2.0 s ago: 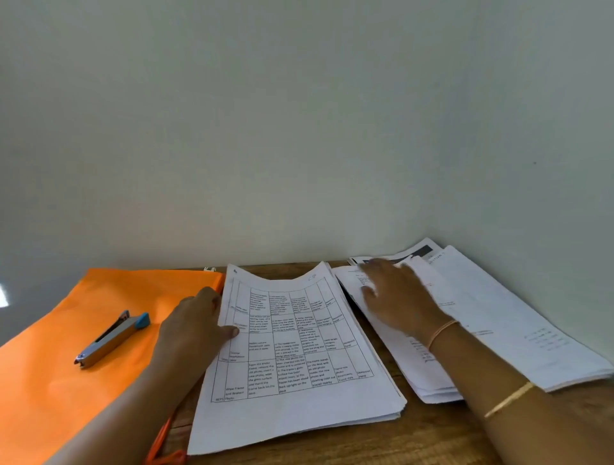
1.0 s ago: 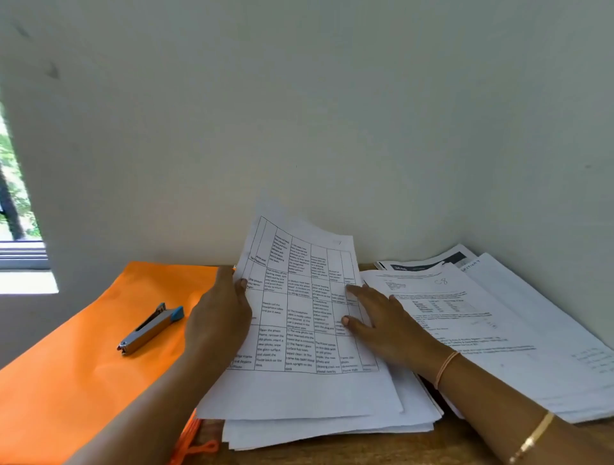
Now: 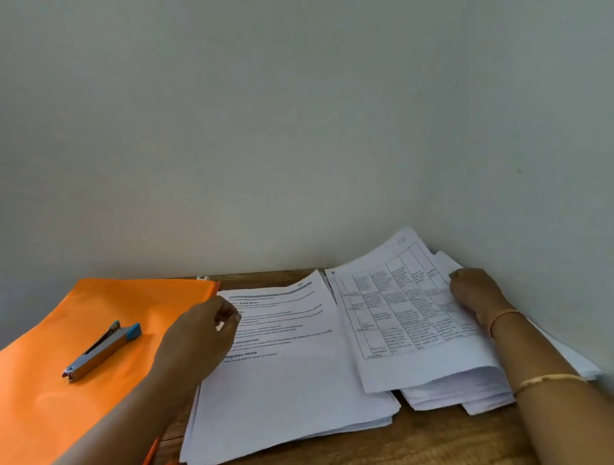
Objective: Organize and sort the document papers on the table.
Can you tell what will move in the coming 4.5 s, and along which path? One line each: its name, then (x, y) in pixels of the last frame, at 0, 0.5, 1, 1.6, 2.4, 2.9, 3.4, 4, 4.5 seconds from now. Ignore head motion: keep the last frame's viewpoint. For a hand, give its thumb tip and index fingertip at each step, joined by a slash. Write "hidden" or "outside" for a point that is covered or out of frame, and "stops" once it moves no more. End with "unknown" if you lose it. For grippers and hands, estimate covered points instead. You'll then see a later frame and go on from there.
sheet printed with a table: (411, 316) (414, 326) (437, 319) (437, 319) (437, 319) (437, 319) hidden hidden hidden
text sheet with thin grey header: (283, 364) (283, 364) (283, 364) (271, 356) (265, 307) (295, 317) (404, 316) (421, 332) (430, 329)
left hand: (237, 310)/(238, 312) (242, 337)/(229, 311) (229, 341)/(214, 306) (209, 315)/(207, 317) (191, 286)/(196, 290) (223, 292)/(222, 290) (239, 321)/(236, 308) (248, 340)/(242, 315) (245, 341)/(239, 318)
right hand: (460, 286)/(451, 297) (423, 286)/(426, 266) (345, 328)/(346, 294) (333, 327)/(336, 289) (322, 289)/(321, 271) (361, 302)/(347, 296) (452, 288)/(451, 294) (370, 295)/(389, 279) (346, 314)/(366, 293)

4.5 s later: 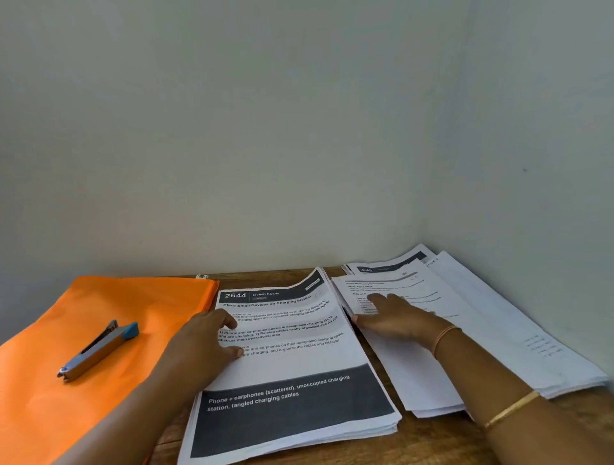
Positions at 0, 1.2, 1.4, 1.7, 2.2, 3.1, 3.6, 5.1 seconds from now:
sheet 2644 with wide dark band: (286, 357) (263, 341) (260, 324) (264, 309) (336, 286) (414, 329) (436, 332) (436, 332)
sheet with two thin dark bands: hidden (298, 428) (298, 428) (298, 428) (298, 428) (298, 428) (285, 363) (266, 320)
left hand: (244, 342)/(238, 318) (201, 300)/(200, 309) (193, 288)/(194, 296) (190, 281)/(193, 286) (228, 296)/(220, 279) (234, 333)/(220, 306) (225, 330)/(209, 312) (198, 285)/(201, 286)
right hand: (347, 315)/(368, 293) (313, 346)/(318, 303) (308, 330)/(320, 281) (315, 293)/(320, 258) (399, 264)/(382, 262) (455, 304)/(457, 296) (380, 295)/(381, 268) (334, 304)/(328, 278)

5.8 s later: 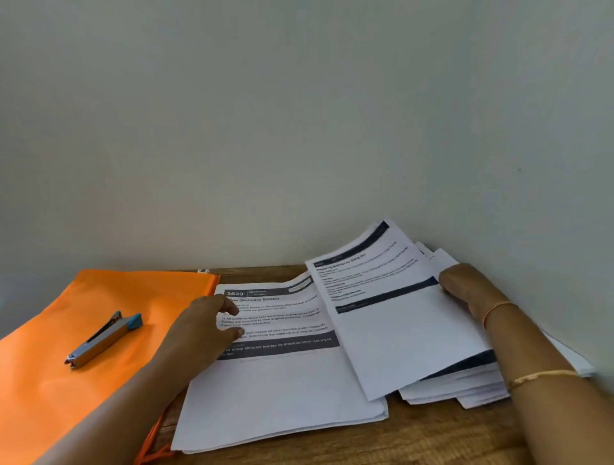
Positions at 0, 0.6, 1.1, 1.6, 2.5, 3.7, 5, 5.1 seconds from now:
sheet with two thin dark bands: (398, 312) (416, 323) (425, 320) (425, 320) (425, 320) (425, 320) hidden hidden
sheet 3639 with dark bands: (278, 360) (278, 360) (278, 360) (272, 355) (254, 323) (402, 304) (420, 316) (420, 316)
sheet 2754 with wide dark band: hidden hidden hidden hidden (299, 411) (299, 411) (277, 350) (277, 350)
left hand: (242, 325)/(238, 306) (233, 325)/(226, 305) (234, 322)/(226, 302) (228, 323)/(208, 285) (190, 276)/(191, 284) (234, 314)/(229, 296) (220, 317)/(215, 288) (220, 318)/(216, 288)
right hand: (446, 281)/(441, 286) (444, 292)/(451, 281) (314, 325)/(317, 291) (303, 335)/(307, 310) (303, 328)/(305, 290) (452, 279)/(444, 287) (304, 326)/(312, 313) (304, 325)/(313, 314)

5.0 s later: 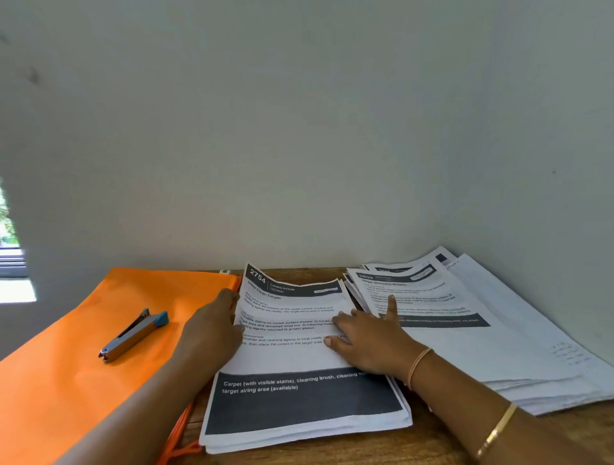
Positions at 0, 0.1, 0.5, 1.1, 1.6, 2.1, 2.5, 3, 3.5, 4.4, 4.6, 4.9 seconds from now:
sheet 2754 with wide dark band: (297, 353) (298, 353) (299, 353) (287, 314) (309, 308) (416, 318) (439, 326) (458, 326) (458, 326) (458, 326) (458, 326) hidden
sheet 2748 with dark bands: hidden hidden hidden (302, 360) (302, 360) (302, 360) (302, 360) (302, 360) (299, 357) (310, 299) (371, 296) (417, 321)
left hand: (242, 318)/(237, 289) (242, 318)/(238, 289) (237, 317)/(250, 307) (214, 290)/(231, 275) (234, 288)/(243, 277) (254, 305)/(251, 290) (257, 314)/(253, 293) (259, 321)/(253, 300) (245, 314)/(237, 289) (243, 277)/(236, 262) (304, 281)/(298, 266) (376, 308)/(380, 301)
right hand: (325, 329)/(332, 317) (324, 329)/(333, 318) (324, 329)/(333, 318) (329, 296)/(342, 261) (372, 285)/(351, 274) (466, 299)/(465, 305) (487, 303)/(484, 309) (421, 289)/(429, 262) (331, 339)/(331, 306) (367, 292)/(368, 261) (423, 282)/(413, 278) (466, 300)/(466, 300)

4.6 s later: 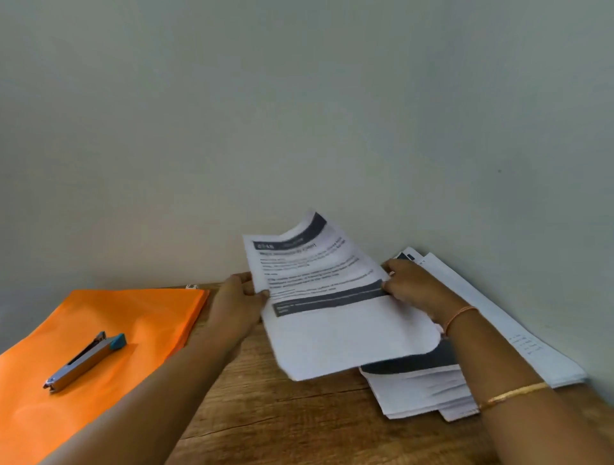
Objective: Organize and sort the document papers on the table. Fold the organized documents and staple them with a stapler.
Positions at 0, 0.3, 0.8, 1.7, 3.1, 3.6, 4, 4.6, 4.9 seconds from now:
sheet 2748 with dark bands: (331, 302) (380, 324) (380, 326) (332, 316) (275, 250) (278, 248) (276, 348) (272, 375) (272, 375)
stack of printed papers: (417, 376) (417, 376) (411, 348) (341, 334) (266, 247) (272, 248) (272, 354) (268, 383) (268, 383)
left hand: (264, 291)/(259, 276) (339, 314)/(341, 306) (342, 314)/(351, 311) (287, 302)/(278, 290) (221, 248)/(217, 245) (227, 271)/(224, 262) (214, 335)/(208, 294) (273, 356)/(271, 333) (268, 358)/(267, 334)
right hand: (383, 284)/(374, 281) (428, 299)/(427, 299) (422, 311)/(422, 299) (375, 295)/(370, 289) (332, 218)/(319, 220) (330, 235)/(320, 235) (309, 305)/(308, 310) (306, 310)/(304, 289) (302, 311)/(298, 291)

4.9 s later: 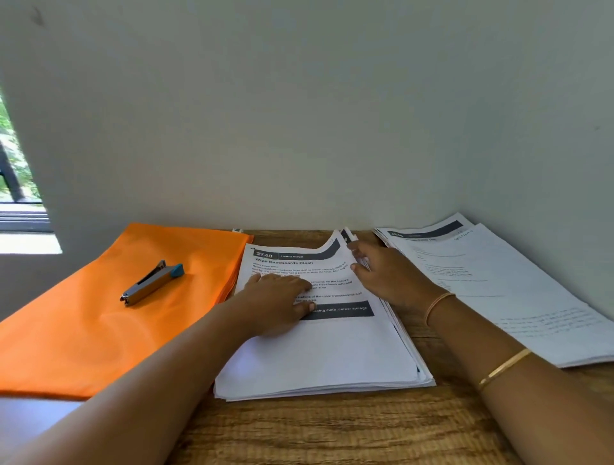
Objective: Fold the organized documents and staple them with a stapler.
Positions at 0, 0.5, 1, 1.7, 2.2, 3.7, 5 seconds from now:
sheet 2748 with dark bands: (317, 318) (317, 319) (319, 319) (321, 320) (320, 321) (310, 319) (299, 311)
left hand: (316, 301)/(313, 280) (317, 298)/(310, 241) (322, 300)/(316, 271) (323, 298)/(317, 273) (323, 301)/(316, 271) (322, 303)/(295, 259) (306, 297)/(291, 269)
right hand: (351, 262)/(346, 242) (329, 269)/(324, 255) (333, 275)/(321, 281) (359, 262)/(360, 244) (350, 270)/(349, 259) (345, 267)/(353, 283) (344, 257)/(362, 285)

